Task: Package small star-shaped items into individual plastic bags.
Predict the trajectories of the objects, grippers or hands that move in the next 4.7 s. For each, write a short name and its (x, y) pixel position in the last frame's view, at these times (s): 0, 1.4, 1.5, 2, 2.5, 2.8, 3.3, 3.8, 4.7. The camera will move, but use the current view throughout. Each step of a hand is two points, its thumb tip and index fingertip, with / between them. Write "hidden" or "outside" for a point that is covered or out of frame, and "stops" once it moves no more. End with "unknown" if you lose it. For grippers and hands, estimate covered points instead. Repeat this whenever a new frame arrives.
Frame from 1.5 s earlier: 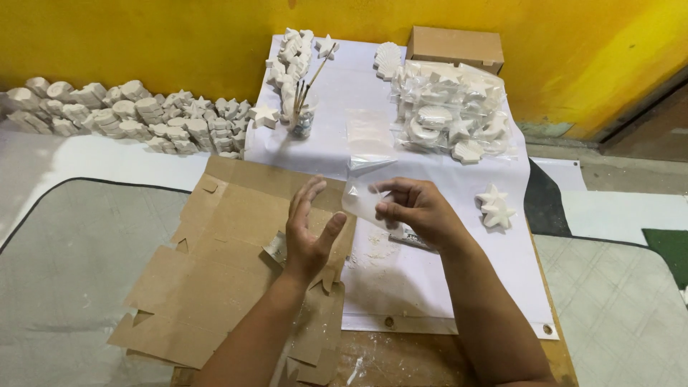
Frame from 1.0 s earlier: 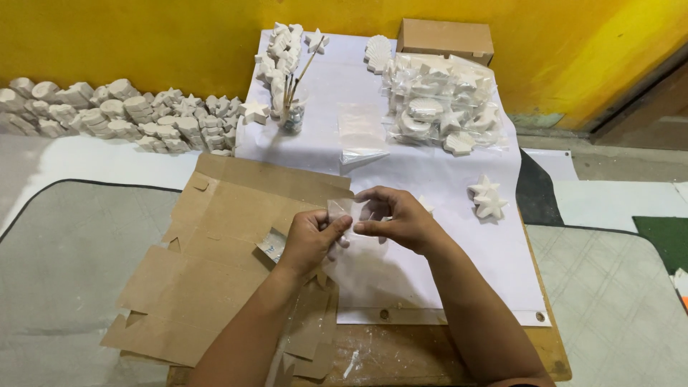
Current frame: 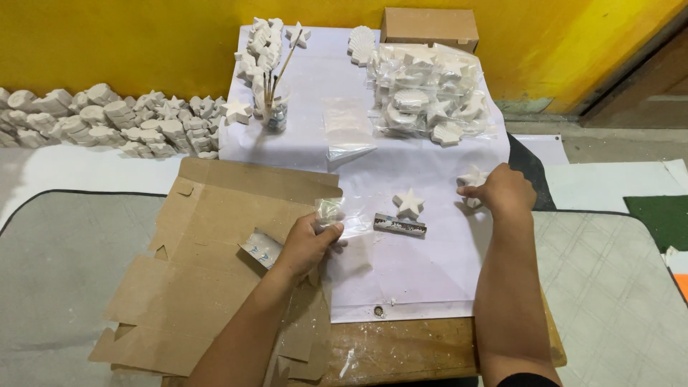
clear plastic bag: (344, 228) (348, 240) (348, 239) (352, 237) (348, 236) (347, 236) (351, 232) (350, 234) (355, 236)
white plaster star: (475, 196) (363, 201) (363, 201) (365, 203) (364, 206) (362, 206) (360, 200) (360, 212) (362, 210)
left hand: (344, 225)/(345, 225) (353, 217)/(347, 226) (352, 220)/(347, 226) (355, 227)/(350, 221) (346, 217)/(349, 216) (345, 212)/(351, 216) (341, 207)/(343, 216) (341, 205)/(342, 230) (352, 217)/(352, 220)
right hand: (460, 188)/(500, 179) (362, 188)/(374, 191) (362, 189)/(374, 191) (364, 187)/(376, 192) (360, 193)/(376, 198) (356, 191)/(374, 199) (353, 198)/(372, 191) (353, 198)/(375, 205) (354, 193)/(374, 208)

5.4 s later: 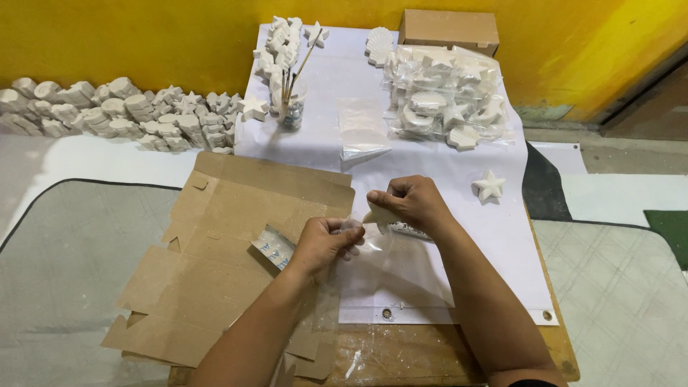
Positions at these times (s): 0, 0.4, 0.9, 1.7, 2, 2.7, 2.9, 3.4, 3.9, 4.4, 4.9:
white plaster star: (380, 213) (380, 213) (378, 217) (372, 223) (370, 227) (351, 210) (356, 213) (356, 215) (357, 220) (353, 218) (360, 228)
left hand: (367, 231)/(359, 227) (356, 213)/(362, 221) (359, 209)/(364, 214) (380, 236)/(370, 217) (383, 239)/(374, 221) (359, 213)/(348, 194) (359, 215)/(350, 198) (355, 210)/(351, 199) (352, 205)/(358, 204) (343, 202)/(354, 204) (359, 212)/(367, 214)
right hand: (373, 194)/(390, 208) (373, 195)/(392, 205) (370, 203)/(385, 208) (363, 209)/(380, 213) (362, 216)/(378, 220) (374, 223)/(377, 210) (374, 221)/(378, 214) (376, 219)/(379, 213) (377, 215)/(378, 214) (377, 222)/(378, 220) (375, 211)/(376, 212)

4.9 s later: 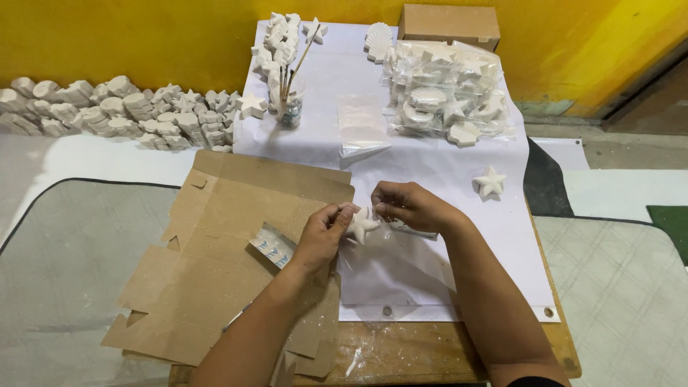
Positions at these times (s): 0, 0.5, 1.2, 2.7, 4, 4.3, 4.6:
clear plastic bag: (363, 234) (362, 231) (359, 230) (372, 225) (368, 225) (368, 223) (373, 219)
left hand: (359, 209)/(367, 211) (348, 202)/(339, 189) (343, 203)/(351, 219) (377, 230)/(368, 212) (367, 215)/(374, 223) (374, 235)/(376, 226) (380, 241)/(376, 223)
right hand: (375, 208)/(376, 209) (358, 224)/(352, 207) (360, 218)/(357, 206) (381, 202)/(372, 194) (371, 211)/(369, 213) (375, 201)/(372, 204) (371, 219)/(372, 205)

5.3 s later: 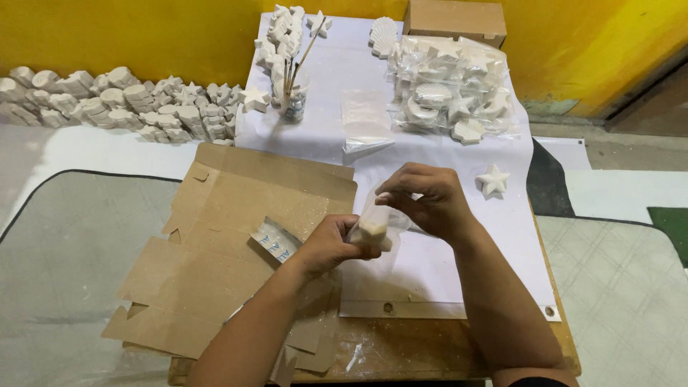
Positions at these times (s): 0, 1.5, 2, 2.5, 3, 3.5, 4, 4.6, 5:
clear plastic bag: (378, 223) (362, 202) (356, 207) (358, 209) (351, 212) (350, 211) (357, 216) (351, 210) (353, 208)
white plaster star: (371, 231) (363, 224) (349, 231) stops
left hand: (386, 255)/(380, 238) (369, 218)/(358, 212) (355, 212)/(340, 186) (356, 208)/(345, 201) (340, 202)/(330, 191) (361, 213)/(350, 207) (352, 204)/(352, 203) (338, 196)/(337, 192) (332, 194)/(311, 176)
right hand: (375, 196)/(376, 196) (365, 208)/(377, 200) (380, 221)/(395, 211) (382, 205)/(398, 165) (365, 217)/(373, 190) (356, 217)/(360, 216) (362, 215)/(368, 211) (375, 208)/(379, 190) (380, 213)/(383, 198)

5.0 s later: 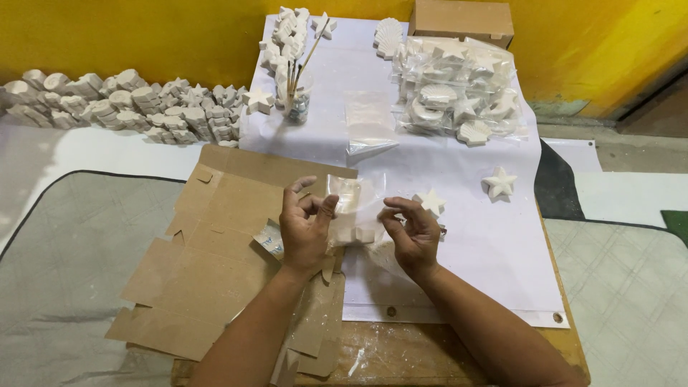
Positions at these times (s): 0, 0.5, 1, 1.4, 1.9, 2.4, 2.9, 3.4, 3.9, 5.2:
clear plastic bag: (356, 211) (363, 208) (360, 217) (361, 224) (360, 220) (359, 222) (360, 222) (360, 224) (364, 222) (363, 233)
white plaster star: (354, 233) (358, 231) (358, 231) (359, 233) (357, 226) (358, 229) (360, 226) (360, 226) (364, 221) (362, 240)
left hand: (334, 197)/(314, 179) (358, 214)/(349, 189) (352, 216)/(343, 195) (349, 209)/(344, 204) (354, 210)/(345, 205) (338, 202)/(328, 181) (344, 203)/(342, 201) (347, 224)/(342, 207) (351, 212)/(351, 211) (351, 205)/(351, 213)
right hand: (383, 216)/(387, 200) (378, 213)/(388, 194) (377, 211)/(381, 200) (382, 208)/(383, 206) (376, 211)/(377, 207) (382, 206)/(390, 182) (381, 202)/(378, 203) (376, 226)/(377, 210) (375, 213)/(376, 212) (364, 216)/(365, 215)

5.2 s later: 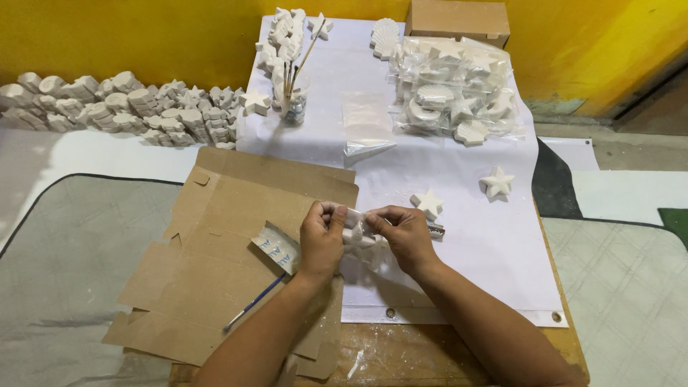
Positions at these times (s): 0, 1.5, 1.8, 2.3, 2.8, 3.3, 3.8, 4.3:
clear plastic bag: (360, 232) (360, 231) (360, 232) (369, 224) (368, 100) (353, 74) stops
white plaster star: (359, 239) (359, 235) (359, 237) (372, 229) (369, 102) (354, 75) (350, 74) (350, 72)
left hand: (348, 204)/(348, 212) (359, 206)/(356, 221) (355, 206)/(353, 221) (338, 200)/(337, 214) (352, 219)/(356, 227) (351, 220)/(354, 233) (351, 217)/(354, 228) (355, 217)/(358, 225)
right hand: (361, 215)/(362, 215) (374, 205)/(366, 212) (359, 215)/(358, 217) (378, 196)/(373, 203) (385, 69)/(382, 83) (370, 46)/(372, 59) (369, 53)/(373, 61) (360, 59)/(367, 52)

